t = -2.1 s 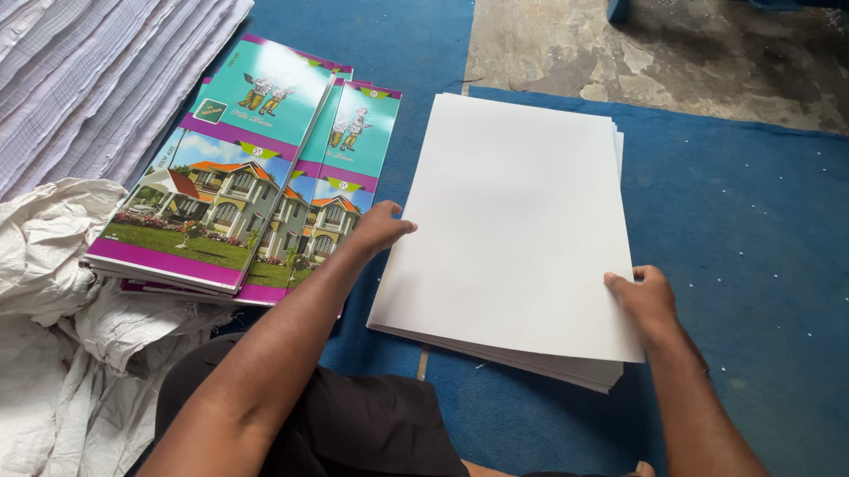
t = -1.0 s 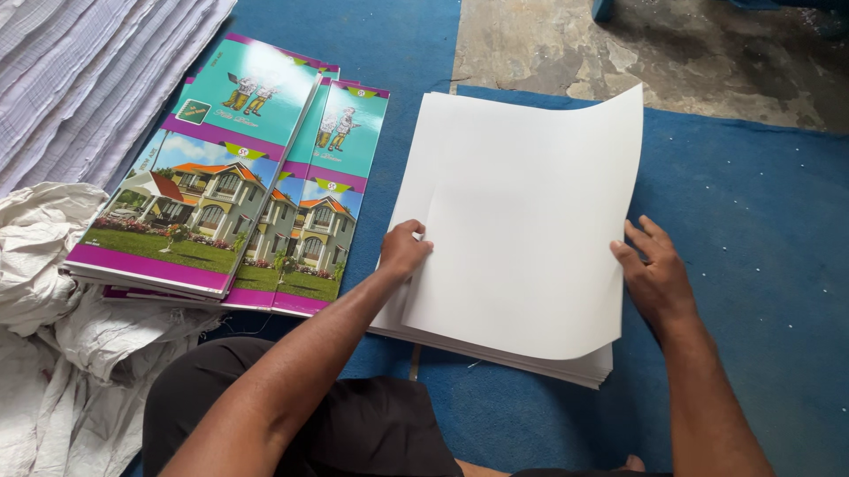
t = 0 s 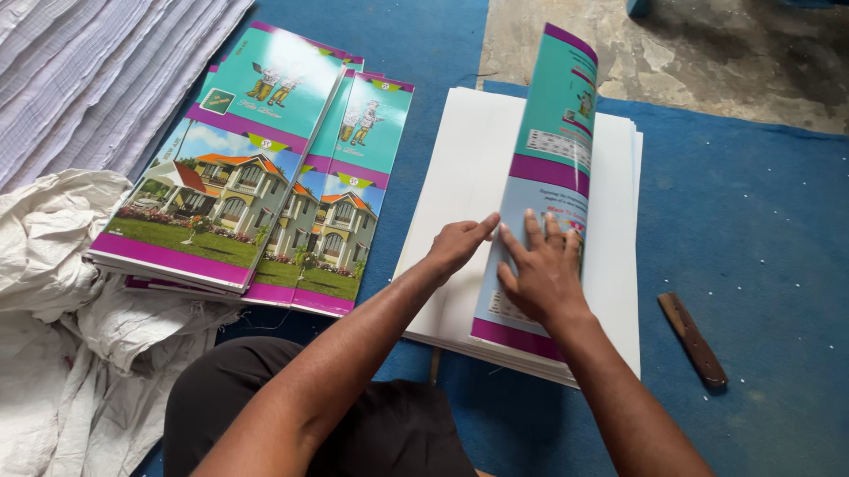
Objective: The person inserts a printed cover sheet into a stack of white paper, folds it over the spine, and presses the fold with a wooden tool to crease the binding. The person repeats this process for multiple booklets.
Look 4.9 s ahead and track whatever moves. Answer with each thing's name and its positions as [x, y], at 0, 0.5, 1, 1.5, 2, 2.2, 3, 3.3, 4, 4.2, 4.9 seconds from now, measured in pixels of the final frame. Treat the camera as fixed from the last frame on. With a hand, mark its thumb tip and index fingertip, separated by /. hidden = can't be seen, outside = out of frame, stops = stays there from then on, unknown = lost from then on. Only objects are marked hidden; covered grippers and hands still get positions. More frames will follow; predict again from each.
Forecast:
printed cover sheet with white back: [547, 199] [531, 193] [525, 206] [522, 209] [522, 209] [522, 211] [519, 209] stops
dark brown wooden creasing tool: [692, 341] [692, 341] [692, 341] [692, 341] [692, 341] [692, 341] [692, 341] [692, 341] [692, 341] [685, 333] [593, 243]
left hand: [495, 222]/[488, 241] [482, 223]/[481, 239] [474, 235]/[446, 222] [464, 238]/[451, 222] [455, 231]/[455, 221] [460, 228]/[470, 216] [497, 258]/[490, 227] [496, 247]/[508, 221] [494, 250]/[505, 228] [493, 248]/[506, 225] [498, 242]/[521, 205]
right hand: [501, 266]/[504, 224] [535, 206]/[560, 175] [517, 220]/[543, 186] [510, 223]/[535, 188] [507, 224]/[531, 190] [507, 223]/[529, 192] [514, 228]/[551, 191] [514, 225]/[549, 193] [657, 293]/[677, 269] [670, 328]/[690, 312] [581, 248]/[564, 225]

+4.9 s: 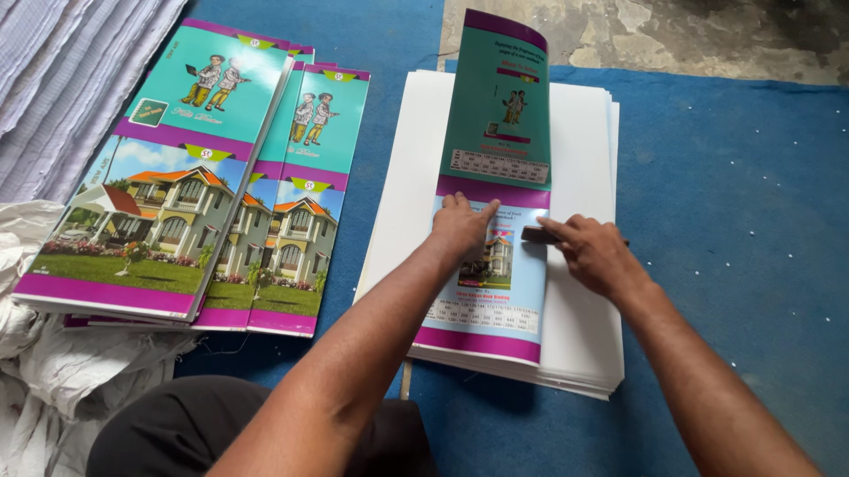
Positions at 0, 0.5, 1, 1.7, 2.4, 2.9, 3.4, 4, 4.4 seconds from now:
dark brown wooden creasing tool: [573, 240] [565, 189] [555, 136] [565, 102] [553, 135] [551, 186] [549, 248] [554, 325] [562, 352]
left hand: [476, 241]/[498, 198] [492, 239]/[500, 213] [485, 238]/[497, 215] [479, 242]/[492, 212] [486, 238]/[498, 212] [493, 237]/[500, 212] [493, 240]/[499, 210] [486, 238]/[496, 208] [481, 246]/[491, 225]
right hand: [563, 244]/[543, 218] [549, 204]/[527, 181] [544, 149]/[534, 126] [559, 107]/[569, 89] [544, 148]/[543, 126] [542, 196]/[534, 174] [540, 260]/[529, 238] [547, 332]/[526, 315] [557, 354]/[533, 338]

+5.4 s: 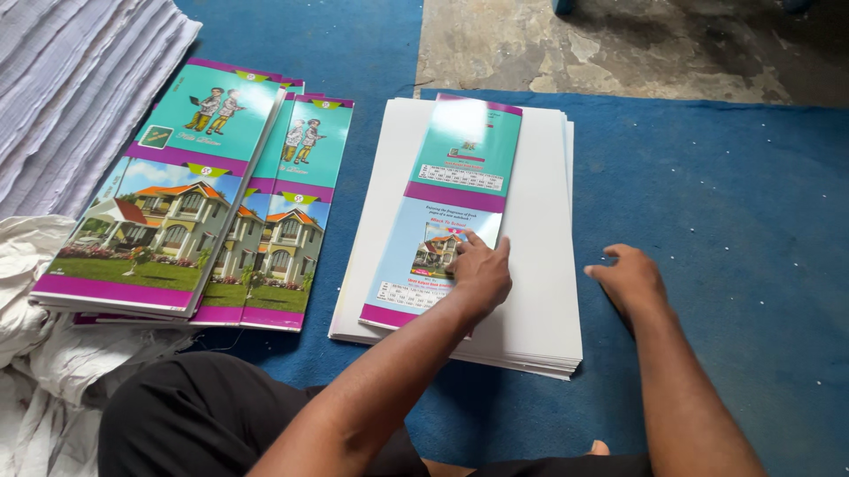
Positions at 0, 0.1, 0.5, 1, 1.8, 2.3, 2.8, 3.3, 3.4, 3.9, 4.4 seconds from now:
printed cover sheet with white back: [451, 207] [448, 205] [432, 171] [351, 162] [282, 194] [273, 184] stops
printed cover sheet with white back: hidden hidden [471, 227] [471, 227] [471, 227] [467, 216] [478, 217] [496, 220] [491, 222] [494, 220] [473, 182]
dark brown wooden creasing tool: [597, 312] [604, 311] [635, 307] stops
left hand: [496, 270]/[503, 237] [489, 264]/[492, 246] [444, 219]/[449, 198] [310, 180]/[318, 146] [226, 241]/[207, 210] [294, 214]/[283, 193] [376, 234]/[369, 223] [401, 247]/[391, 236] [406, 248]/[395, 237] [411, 242]/[402, 231] [424, 207]/[422, 222]
right hand: [588, 274]/[610, 255] [567, 270]/[595, 251] [544, 282]/[569, 280] [546, 282]/[568, 283] [534, 279]/[577, 279] [560, 253]/[574, 250] [569, 256]/[585, 245] [596, 219]/[598, 203] [588, 217]/[587, 202] [518, 216]/[519, 186] [442, 230]/[440, 197]

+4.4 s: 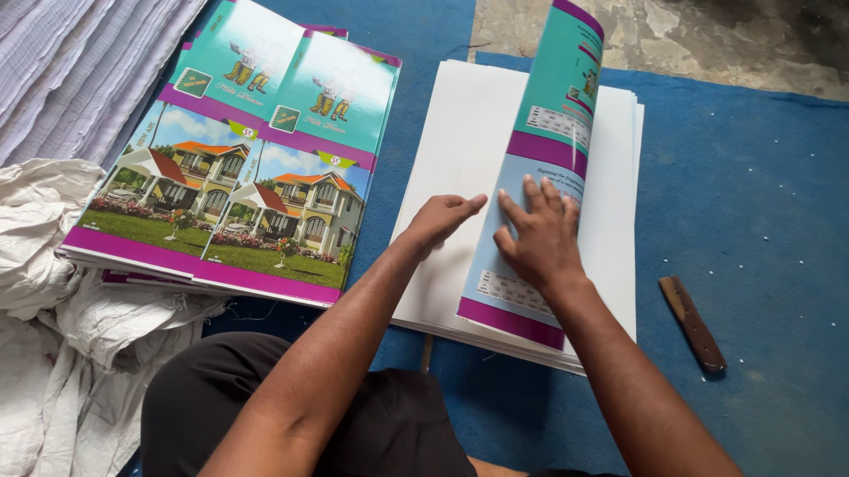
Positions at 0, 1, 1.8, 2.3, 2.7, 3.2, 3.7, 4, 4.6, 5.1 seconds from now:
printed cover sheet with white back: [541, 179] [518, 182] [515, 186] stops
dark brown wooden creasing tool: [691, 325] [691, 325] [691, 325] [691, 325] [691, 325] [691, 325] [691, 325] [690, 323] [687, 321] [652, 243]
left hand: [480, 201]/[473, 215] [469, 222]/[437, 203] [451, 221]/[443, 204] [451, 221]/[449, 202] [476, 228]/[480, 219] [486, 251]/[503, 203] [485, 245]/[503, 205] [484, 250]/[505, 203] [486, 252]/[505, 206] [482, 252]/[508, 188]
right hand: [502, 231]/[503, 192] [508, 203]/[541, 161] [498, 207]/[530, 168] [498, 210]/[528, 170] [503, 203]/[525, 172] [513, 207]/[546, 172] [514, 212]/[545, 179] [559, 207]/[570, 197] [682, 311]/[699, 302] [638, 242]/[636, 229]

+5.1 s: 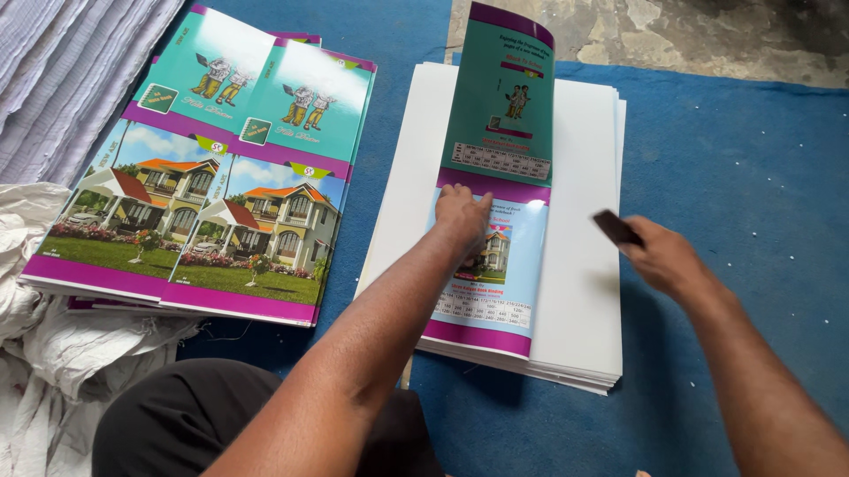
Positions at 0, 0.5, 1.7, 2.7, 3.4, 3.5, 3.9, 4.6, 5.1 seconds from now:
dark brown wooden creasing tool: [637, 245] [554, 209] [564, 115] [561, 118] [557, 178] [555, 185] [551, 222] [552, 297] [557, 339]
left hand: [464, 260]/[488, 192] [467, 261]/[490, 197] [468, 252]/[488, 190] [472, 243]/[489, 185] [468, 255]/[491, 188] [468, 256]/[490, 188] [465, 267]/[484, 191] [468, 270]/[484, 194] [469, 242]/[474, 199]
right hand: [624, 244]/[622, 230] [549, 221]/[536, 196] [559, 122]/[564, 100] [553, 129]/[553, 105] [550, 182]/[541, 165] [550, 190]/[539, 172] [543, 225]/[530, 209] [544, 299]/[523, 283] [558, 337]/[535, 329]

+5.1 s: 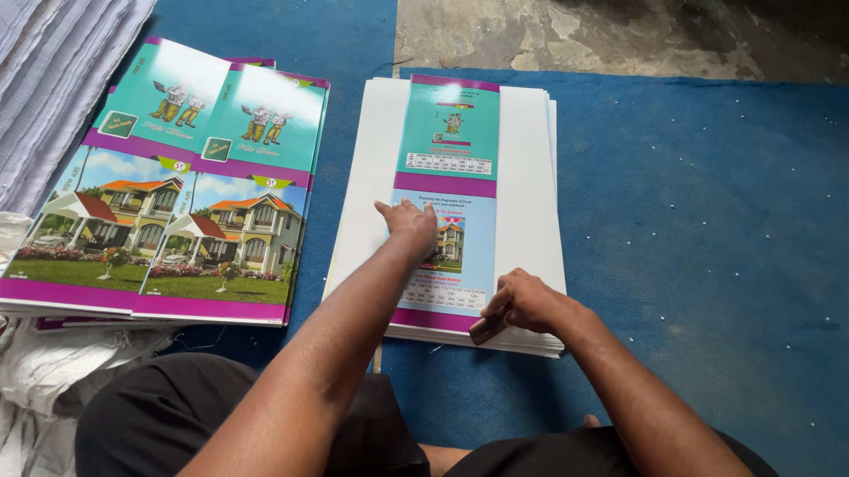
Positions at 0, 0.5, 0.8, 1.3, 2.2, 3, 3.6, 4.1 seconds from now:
printed cover sheet with white back: [444, 196] [444, 199] [446, 202] [418, 188] [338, 157] [253, 180] [248, 187] [248, 187]
dark brown wooden creasing tool: [503, 318] [552, 301] [595, 299] [606, 304] [626, 313] [626, 313] hidden hidden
left hand: [423, 242]/[426, 201] [491, 267]/[461, 224] [496, 281]/[468, 223] [464, 247]/[441, 239] [311, 175]/[306, 181] [184, 219]/[183, 213] [183, 231]/[151, 206] [342, 232]/[334, 244]
right hand: [507, 320]/[487, 314] [547, 310]/[535, 292] [594, 293]/[588, 288] [591, 273]/[611, 276] [530, 278]/[560, 277] [528, 278]/[564, 272] [554, 261]/[572, 243] [563, 255]/[578, 240]

